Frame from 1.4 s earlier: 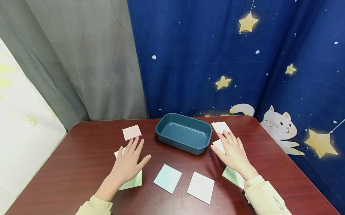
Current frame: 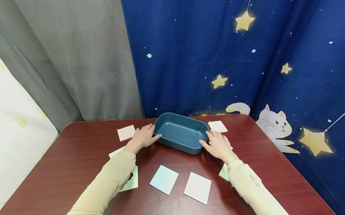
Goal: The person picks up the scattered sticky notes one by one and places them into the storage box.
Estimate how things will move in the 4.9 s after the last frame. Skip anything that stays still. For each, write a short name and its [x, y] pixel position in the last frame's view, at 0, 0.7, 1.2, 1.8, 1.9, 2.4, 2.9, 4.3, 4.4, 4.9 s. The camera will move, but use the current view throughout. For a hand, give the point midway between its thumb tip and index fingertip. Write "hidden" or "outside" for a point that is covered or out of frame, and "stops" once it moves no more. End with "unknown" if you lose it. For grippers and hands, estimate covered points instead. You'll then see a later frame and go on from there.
left hand: [154, 130] [153, 132] [151, 137] [150, 144] [150, 144] [150, 148] [150, 150] [152, 140] stops

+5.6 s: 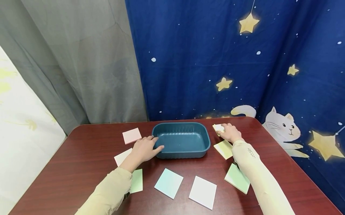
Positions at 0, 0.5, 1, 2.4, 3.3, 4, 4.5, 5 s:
yellow sticky note pad: [222, 130] [221, 129] [221, 129] [220, 128] [218, 127] [220, 127] [216, 123] [211, 121]
right hand: [217, 129] [217, 130] [217, 131] [221, 131] [221, 125] [220, 120] [216, 116] [211, 113]

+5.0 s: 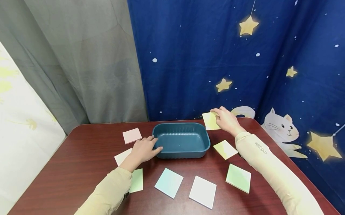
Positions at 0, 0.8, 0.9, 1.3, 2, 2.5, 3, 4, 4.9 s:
yellow sticky note pad: [211, 121] [198, 126] [196, 127] [191, 136] [190, 143] [190, 143] stops
right hand: [211, 114] [197, 118] [195, 120] [190, 128] [188, 137] [191, 137] [192, 139] [193, 136] [207, 132]

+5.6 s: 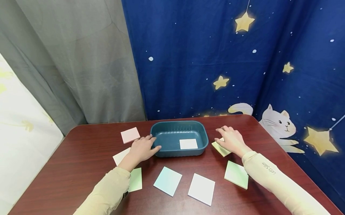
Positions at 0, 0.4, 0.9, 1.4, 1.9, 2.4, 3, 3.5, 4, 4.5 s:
yellow sticky note pad: [223, 148] [223, 148] [222, 147] [222, 147] [221, 146] [220, 147] [220, 148] [220, 148] [221, 147] [219, 138]
right hand: [213, 135] [215, 140] [214, 144] [215, 144] [215, 143] [213, 144] [212, 143] [215, 141] [217, 139] [216, 130]

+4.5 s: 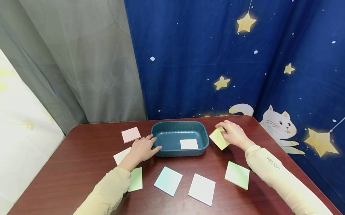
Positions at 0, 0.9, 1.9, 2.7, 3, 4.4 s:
yellow sticky note pad: [220, 138] [206, 128] [194, 140] stops
right hand: [216, 130] [202, 120] [186, 133] [182, 135] [182, 135] [205, 142]

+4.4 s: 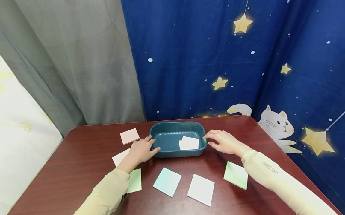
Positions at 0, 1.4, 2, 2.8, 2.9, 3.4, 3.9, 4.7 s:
green sticky note pad: [236, 175] [236, 175] [236, 175] [236, 175] [236, 175] [236, 176] [235, 177] [229, 168]
right hand: [203, 142] [218, 160] [225, 163] [226, 172] [226, 172] [225, 172] [225, 169] [224, 157]

